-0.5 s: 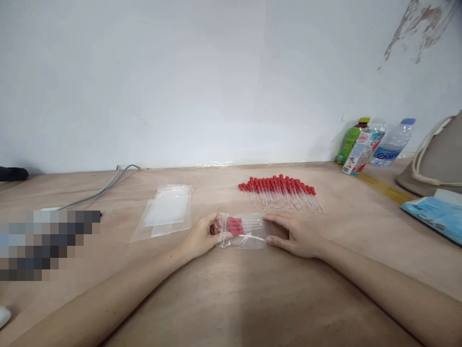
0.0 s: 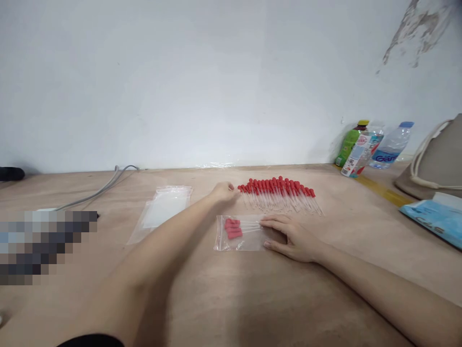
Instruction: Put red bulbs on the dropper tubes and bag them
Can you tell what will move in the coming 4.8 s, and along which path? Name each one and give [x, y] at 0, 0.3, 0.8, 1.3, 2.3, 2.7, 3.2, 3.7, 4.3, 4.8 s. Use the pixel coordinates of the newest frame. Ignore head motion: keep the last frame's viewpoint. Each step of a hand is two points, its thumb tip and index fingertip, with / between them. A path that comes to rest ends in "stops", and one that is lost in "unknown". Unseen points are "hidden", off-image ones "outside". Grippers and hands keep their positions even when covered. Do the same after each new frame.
clear zip bag: [244, 233] [244, 233] [244, 233] [244, 233] [244, 234] [244, 236] [244, 237] [241, 239] [238, 239] [210, 200]
red-bulb dropper: [245, 197] [228, 202] [190, 214] [212, 233] [229, 241] [233, 245] [246, 243] [242, 243] hidden hidden

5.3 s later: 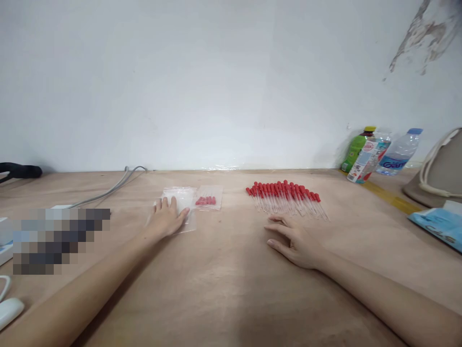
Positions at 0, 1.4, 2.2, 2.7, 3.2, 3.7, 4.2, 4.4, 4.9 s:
clear zip bag: [175, 210] [246, 242] [245, 239] [245, 241] [245, 243] [246, 241] [251, 242] stops
red-bulb dropper: hidden [259, 192] [268, 222] [254, 236] [250, 240] [247, 246] stops
red-bulb dropper: hidden hidden hidden hidden hidden hidden hidden [258, 193] [275, 194]
left hand: [188, 208]/[176, 200] [232, 261]/[243, 242] [233, 259]/[244, 236] unknown
right hand: [272, 242]/[265, 229] [256, 174]/[257, 178] [280, 210]/[281, 216] [269, 239]/[263, 232] [268, 240]/[263, 238] [265, 237]/[263, 243] [254, 186]/[253, 187] [254, 186]/[254, 189] [286, 180]/[286, 183]

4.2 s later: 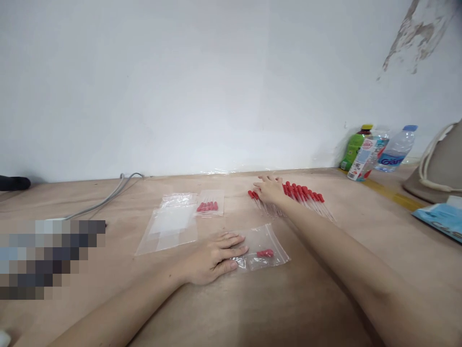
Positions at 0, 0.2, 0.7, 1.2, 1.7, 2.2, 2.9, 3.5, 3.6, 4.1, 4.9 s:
red-bulb dropper: hidden [260, 196] [280, 197] [274, 234] [256, 248] stops
red-bulb dropper: hidden hidden hidden hidden hidden hidden [268, 197] [288, 224] [290, 228] [273, 239] [252, 244]
left hand: [237, 265]/[251, 249] [237, 266]/[251, 249] [237, 264]/[250, 249] [238, 267]/[249, 239] [239, 268]/[250, 243] [237, 261]/[250, 245] [236, 261]/[251, 247] [236, 261]/[251, 246] [237, 262]/[251, 246] [238, 263]/[250, 240] [238, 263]/[250, 242]
right hand: [256, 189]/[255, 189] [256, 188]/[255, 191] [290, 181]/[290, 185] [288, 224]/[288, 224] [271, 242]/[271, 246] [256, 201]/[258, 202] [268, 194]/[269, 181] [288, 218]/[296, 209] [289, 220]/[296, 211] [282, 239]/[280, 236] [276, 225]/[271, 225]

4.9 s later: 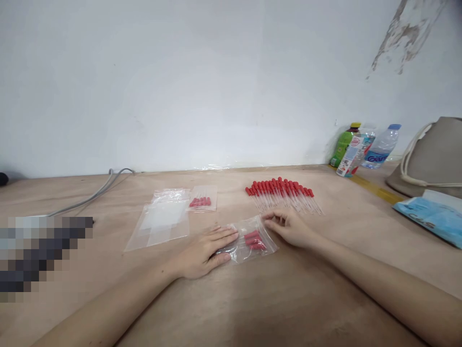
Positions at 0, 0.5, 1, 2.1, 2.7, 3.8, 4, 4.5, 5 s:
red-bulb dropper: hidden [257, 190] [274, 194] [250, 231] [241, 232] [236, 231] stops
red-bulb dropper: hidden hidden hidden hidden hidden [251, 197] [250, 195] [281, 204] [274, 210]
right hand: [267, 219]/[262, 219] [252, 182]/[255, 182] [280, 173]/[279, 179] [259, 230]/[257, 226] [256, 224]/[254, 227] [249, 193]/[250, 192] [249, 191]/[249, 191] [281, 197]/[290, 187] [276, 206]/[278, 201]

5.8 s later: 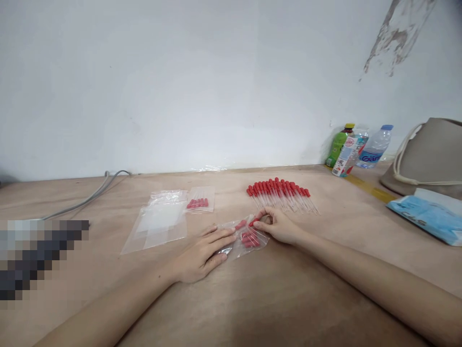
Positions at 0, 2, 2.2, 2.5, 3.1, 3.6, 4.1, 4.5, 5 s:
clear zip bag: [240, 238] [218, 197] stops
clear zip bag: hidden [161, 214] [155, 224] [213, 243] [231, 247] [239, 243] [237, 243] [237, 243] [240, 240]
red-bulb dropper: hidden hidden hidden [255, 196] [256, 191] [272, 212] [271, 214] [272, 217] [268, 218]
left hand: [226, 256]/[241, 239] [169, 213]/[160, 211] [165, 208]/[161, 210] [212, 235]/[222, 221] [225, 255]/[230, 238] [234, 244]/[241, 233] [233, 243]/[241, 233] [234, 251]/[240, 233] [234, 251]/[240, 227]
right hand: [254, 225]/[257, 222] [222, 216]/[224, 215] [245, 210]/[244, 211] [254, 195]/[257, 198] [256, 188]/[258, 192] [268, 207]/[278, 195] [271, 208]/[279, 200] [269, 211]/[276, 202] [269, 213]/[272, 212]

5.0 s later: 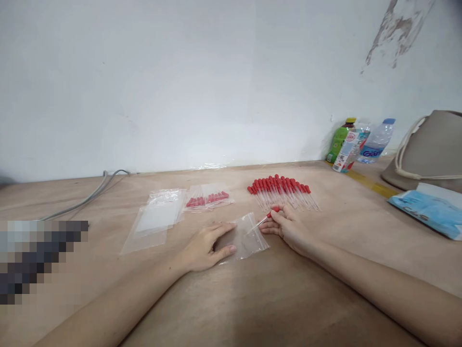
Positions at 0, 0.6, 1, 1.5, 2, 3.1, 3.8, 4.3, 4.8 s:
red-bulb dropper: [267, 216] [248, 231] [249, 238] [247, 242] stops
red-bulb dropper: hidden hidden hidden hidden [261, 193] [276, 214] [248, 236] [245, 239] [245, 239]
left hand: [234, 249]/[239, 225] [236, 253]/[240, 224] [230, 252]/[239, 233] [229, 250]/[241, 237] [229, 253]/[243, 239] [231, 253]/[241, 229] [232, 254]/[243, 229] [231, 253]/[244, 233] [231, 252]/[245, 235]
right hand: [268, 210]/[272, 209] [259, 231]/[258, 227] [262, 240]/[257, 238] [262, 220]/[260, 224] [258, 190]/[260, 189] [275, 209]/[279, 200] [261, 233]/[263, 227] [267, 196]/[268, 198] [263, 188]/[265, 188]

